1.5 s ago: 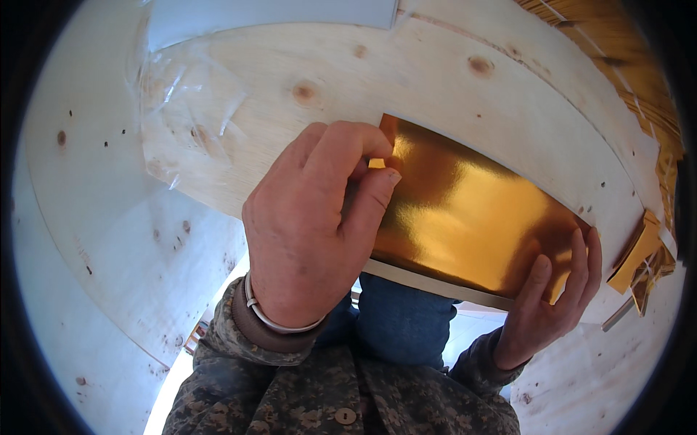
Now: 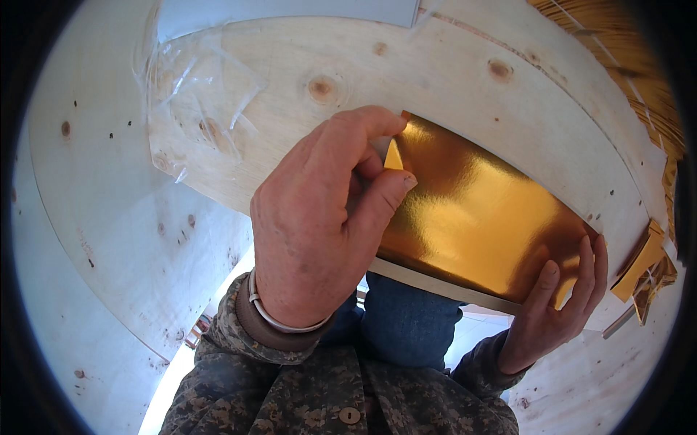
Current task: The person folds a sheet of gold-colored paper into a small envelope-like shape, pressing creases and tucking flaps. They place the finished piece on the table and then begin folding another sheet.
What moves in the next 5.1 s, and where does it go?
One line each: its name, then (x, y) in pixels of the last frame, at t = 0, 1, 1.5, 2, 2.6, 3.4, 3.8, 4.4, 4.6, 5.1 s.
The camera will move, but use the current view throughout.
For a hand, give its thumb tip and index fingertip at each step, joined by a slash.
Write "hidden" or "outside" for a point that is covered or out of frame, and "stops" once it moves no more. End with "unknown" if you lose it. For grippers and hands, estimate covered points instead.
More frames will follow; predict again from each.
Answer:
gold foil paper sheet: (486, 213) (486, 216) (485, 216) (483, 216) (483, 214) (483, 214) (482, 214) (490, 223) (489, 225) (505, 234)
left hand: (386, 172)/(387, 123) (384, 171)/(385, 122) (385, 170)/(382, 122) (382, 172)/(380, 123) (389, 167)/(381, 122) (390, 168)/(385, 132) (387, 164)/(384, 134) (383, 162)/(379, 134) (375, 161)/(378, 132) (415, 179)/(434, 152)
right hand: (558, 260)/(585, 238) (558, 260)/(587, 238) (559, 260)/(588, 237) (558, 259)/(586, 235) (558, 259)/(586, 235) (559, 259)/(586, 236) (559, 260)/(586, 236) (549, 259)/(583, 235) (543, 257)/(580, 235) (538, 256)/(577, 233)

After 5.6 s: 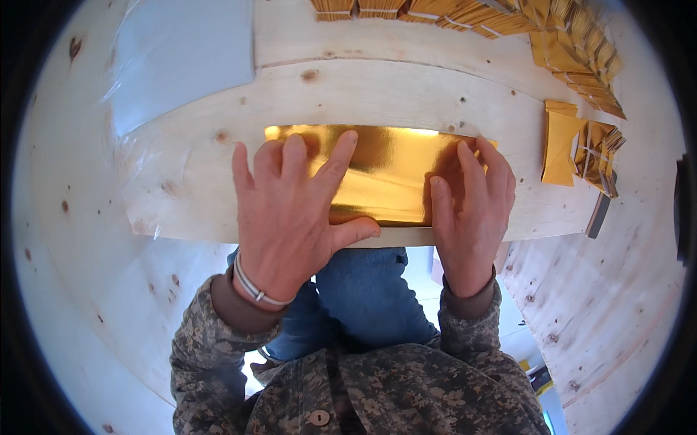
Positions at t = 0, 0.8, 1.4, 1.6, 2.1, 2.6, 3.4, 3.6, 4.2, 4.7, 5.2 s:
gold foil paper sheet: (383, 176) (380, 165) (384, 147) (381, 147) (385, 140) (382, 143) (384, 152) (393, 147) (393, 164) (387, 157) (386, 152)
left hand: (386, 232)/(341, 138) (374, 205)/(348, 126) (385, 188)/(341, 116) (401, 225)/(373, 154) (418, 239)/(395, 173) (396, 229)/(341, 172) (362, 226)/(340, 168) (355, 215)/(344, 162) (341, 190)/(343, 151) (347, 213)/(337, 162) (343, 214)/(335, 165)
right hand: (440, 180)/(463, 146) (400, 165)/(396, 132) (398, 149)/(391, 134) (400, 144)/(389, 124) (402, 138)/(392, 113) (403, 135)/(393, 109) (400, 148)/(394, 113) (361, 206)/(373, 166) (293, 251)/(334, 189) (360, 219)/(425, 185) (426, 220)/(475, 196)

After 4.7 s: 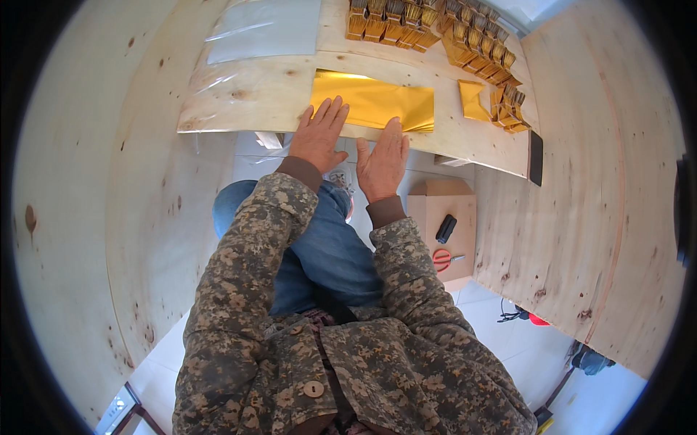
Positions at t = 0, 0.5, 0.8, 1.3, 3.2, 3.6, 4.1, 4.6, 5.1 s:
left hand: (343, 152)/(345, 106) (341, 153)/(345, 105) (338, 148)/(344, 103) (330, 151)/(345, 115) (357, 150)/(343, 110) (357, 145)/(345, 111) (356, 135)/(336, 109) stops
right hand: (356, 141)/(394, 120) (397, 149)/(425, 128) (340, 149)/(365, 120) (394, 139)/(417, 121) (367, 127)/(368, 115) (373, 126)/(364, 107) (375, 126)/(366, 105) stops

